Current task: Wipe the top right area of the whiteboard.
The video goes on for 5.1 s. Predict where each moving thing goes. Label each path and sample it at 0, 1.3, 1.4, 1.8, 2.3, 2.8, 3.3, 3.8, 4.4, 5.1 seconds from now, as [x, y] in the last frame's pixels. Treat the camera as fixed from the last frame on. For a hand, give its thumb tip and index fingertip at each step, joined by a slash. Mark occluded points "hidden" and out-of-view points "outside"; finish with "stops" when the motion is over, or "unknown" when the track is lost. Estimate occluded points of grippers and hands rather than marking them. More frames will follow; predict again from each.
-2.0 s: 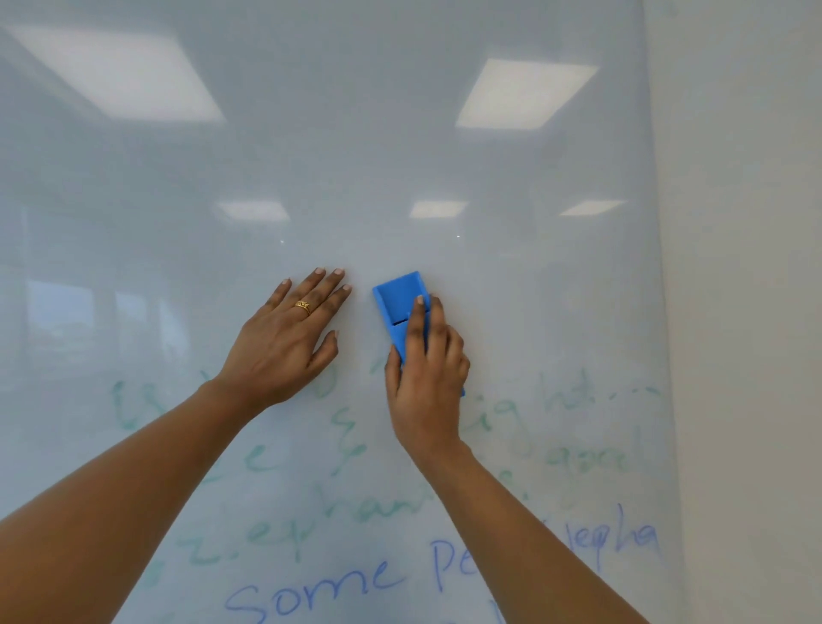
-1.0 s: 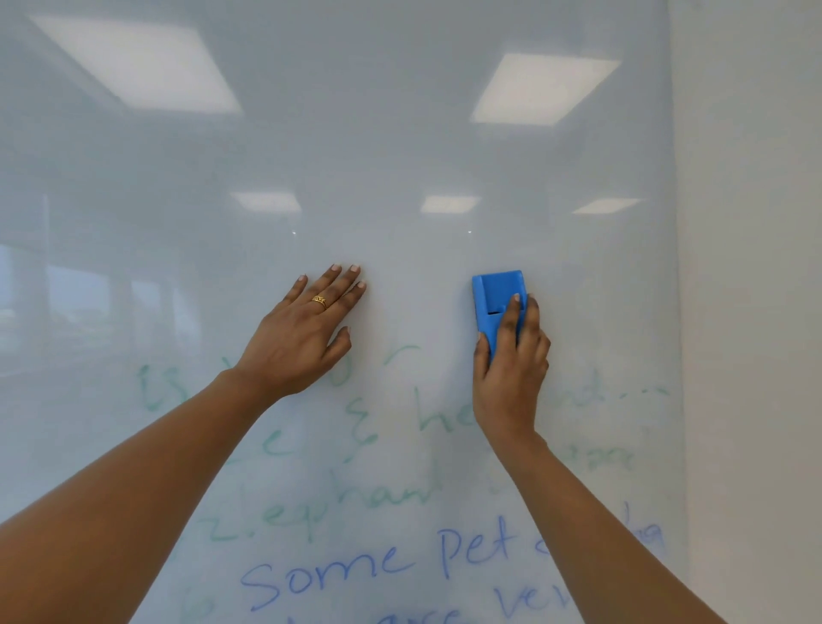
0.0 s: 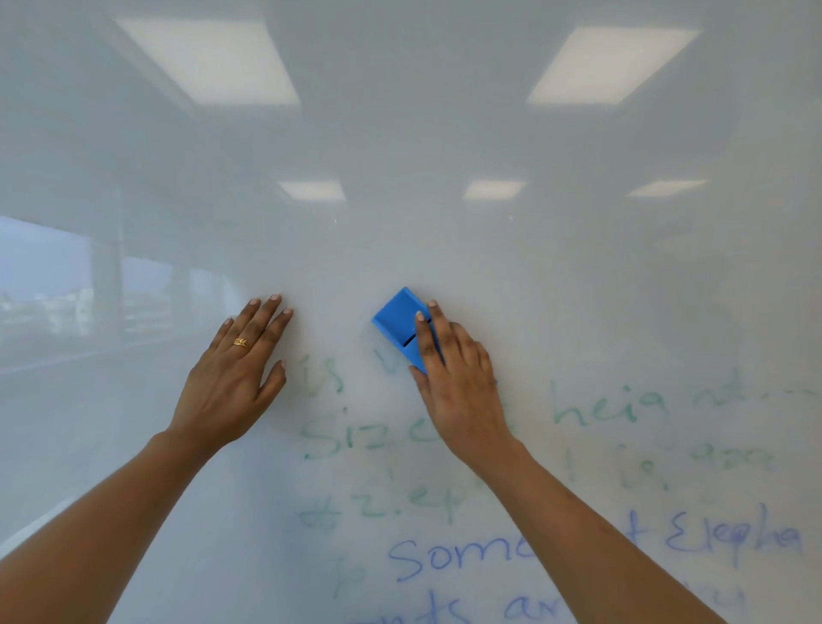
blue whiteboard eraser: [430, 350] [309, 435] [337, 411] [391, 381] [256, 443] [427, 403] [277, 443] [407, 415] [539, 401] [566, 401]
left hand: [283, 357]/[287, 308] [216, 428]/[220, 372] [213, 433]/[219, 378] [216, 451]/[221, 393] [207, 469]/[215, 412] [209, 469]/[216, 413] [218, 468]/[219, 412] [333, 442]/[334, 390] [370, 444]/[361, 389] [445, 435]/[436, 382]
right hand: [416, 363]/[426, 315] [309, 453]/[295, 407] [330, 426]/[330, 379] [365, 383]/[405, 348] [237, 459]/[254, 409] [404, 405]/[439, 366] [257, 459]/[275, 411] [390, 427]/[411, 380] [516, 402]/[550, 372] [547, 407]/[571, 367]

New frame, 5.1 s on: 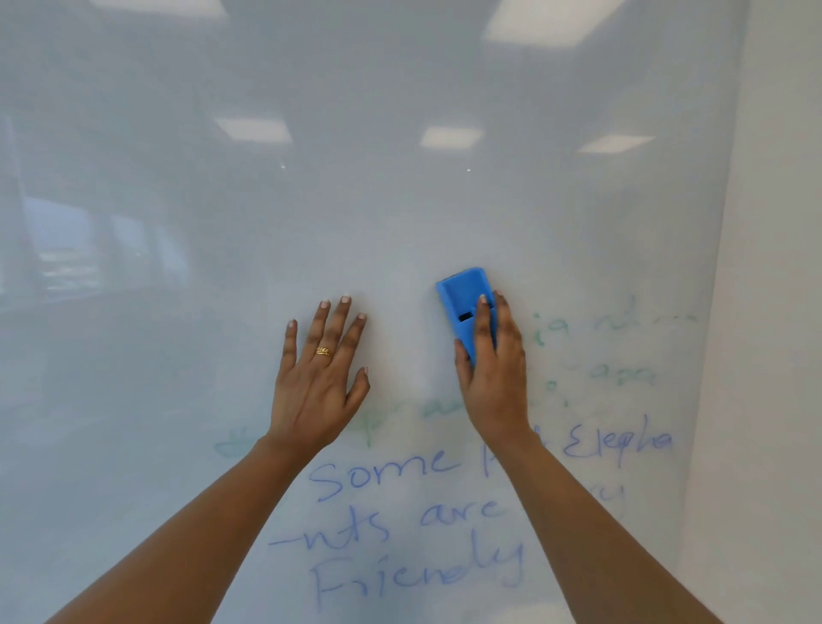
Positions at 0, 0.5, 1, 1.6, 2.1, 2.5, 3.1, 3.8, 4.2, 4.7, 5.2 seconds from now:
blue whiteboard eraser: [478, 327] [575, 319] [505, 338] [635, 312] [706, 339] [619, 355] [699, 365] [594, 378] [601, 381] [590, 383] [438, 380]
left hand: [361, 363]/[355, 313] [388, 366]/[380, 313] [439, 354]/[426, 305] [519, 339]/[513, 294] [529, 338]/[529, 293] [532, 339]/[527, 296] [528, 340]/[527, 297] [520, 340]/[530, 300] [481, 361]/[499, 322] [437, 371]/[449, 332] [325, 377]/[334, 331]
right hand: [460, 333]/[485, 295] [553, 317]/[591, 296] [494, 351]/[509, 309] [617, 314]/[644, 281] [689, 336]/[730, 316] [602, 359]/[627, 328] [682, 362]/[719, 339] [575, 380]/[605, 354] [583, 385]/[613, 355] [571, 385]/[605, 364] [417, 391]/[446, 355]

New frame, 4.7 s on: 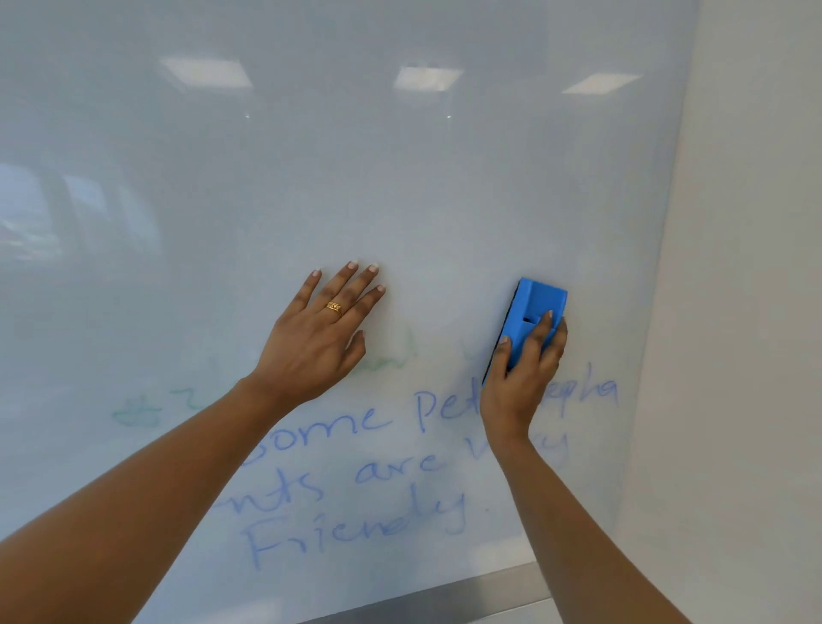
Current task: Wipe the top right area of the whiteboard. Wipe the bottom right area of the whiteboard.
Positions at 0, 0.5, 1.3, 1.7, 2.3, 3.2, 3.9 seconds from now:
blue whiteboard eraser: [528, 332] [356, 334] [395, 345] [267, 353] [102, 459] [258, 373] [143, 480]
left hand: [358, 324]/[373, 282] [226, 335]/[239, 285] [142, 355]/[153, 298] [28, 373]/[45, 310] outside/[5, 360] [24, 457]/[40, 396] [61, 504]/[78, 439]
right hand: [507, 334]/[545, 311] [334, 347]/[365, 307] [371, 353]/[414, 320] [243, 365]/[281, 325] [112, 490]/[68, 445] [235, 384]/[270, 340] [137, 504]/[138, 456]

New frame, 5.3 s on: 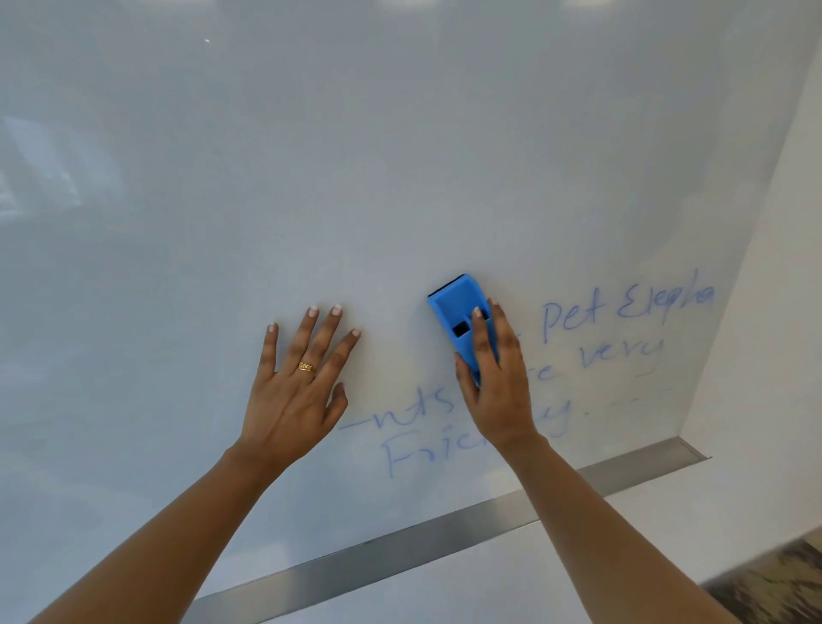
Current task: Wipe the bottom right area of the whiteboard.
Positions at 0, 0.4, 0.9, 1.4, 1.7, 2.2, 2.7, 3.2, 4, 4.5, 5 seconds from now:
blue whiteboard eraser: [470, 331] [539, 309] [498, 330] [621, 297] [626, 295] [660, 280] [692, 325] [699, 244] [681, 360] [651, 305] [667, 321]
left hand: [337, 374]/[348, 322] [352, 371]/[360, 322] [425, 348]/[436, 301] [472, 330]/[489, 286] [499, 314]/[516, 271] [584, 257]/[601, 215] [610, 262]/[636, 218] [612, 266]/[641, 219] stops
right hand: [461, 347]/[484, 300] [519, 320]/[557, 287] [487, 351]/[509, 308] [603, 307]/[641, 274] [608, 300]/[645, 274] [637, 289]/[665, 254] [695, 318]/[723, 308] [679, 246]/[716, 212] [685, 353]/[711, 347] [630, 310]/[664, 284] [655, 322]/[681, 300]

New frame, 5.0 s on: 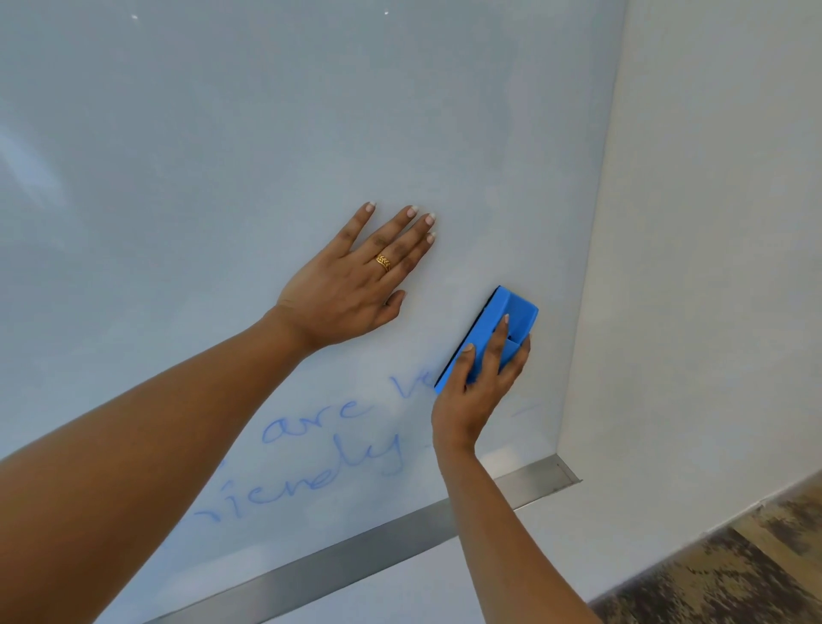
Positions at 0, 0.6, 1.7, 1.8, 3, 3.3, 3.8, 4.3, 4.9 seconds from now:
blue whiteboard eraser: [488, 341] [498, 368] [441, 370] [441, 370] [136, 453] [7, 494] [116, 502] [235, 543] [168, 530]
left hand: [406, 280]/[431, 222] [404, 277]/[428, 223] [257, 351]/[287, 300] [257, 351]/[287, 300] outside outside outside [5, 488]/[45, 443] [1, 507]/[58, 459]
right hand: [474, 343]/[505, 315] [486, 369]/[516, 342] [424, 378]/[451, 343] [424, 376]/[452, 344] [110, 478]/[128, 429] outside [89, 509]/[144, 464] [228, 540]/[278, 528] [143, 533]/[192, 507]

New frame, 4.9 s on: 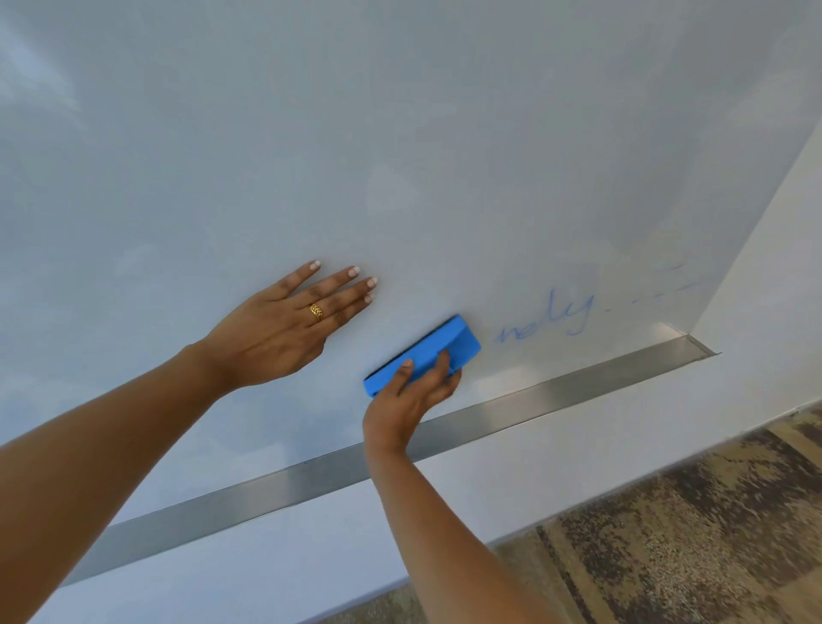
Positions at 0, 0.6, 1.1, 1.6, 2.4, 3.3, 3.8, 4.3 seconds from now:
blue whiteboard eraser: [424, 358] [476, 322] [508, 334] [520, 342] [569, 327] [597, 272] [629, 324] [656, 273]
left hand: [327, 319]/[367, 283] [362, 303]/[401, 269] [430, 272]/[463, 233] [440, 275]/[472, 237] [506, 258]/[537, 225] [539, 258]/[576, 224] [567, 253]/[599, 224] [590, 251]/[625, 222]
right hand: [409, 357]/[436, 342] [467, 318]/[494, 303] [507, 328]/[531, 321] [525, 332]/[548, 330] [577, 318]/[595, 317] [574, 273]/[606, 246] [635, 318]/[651, 315] [657, 268]/[674, 258]

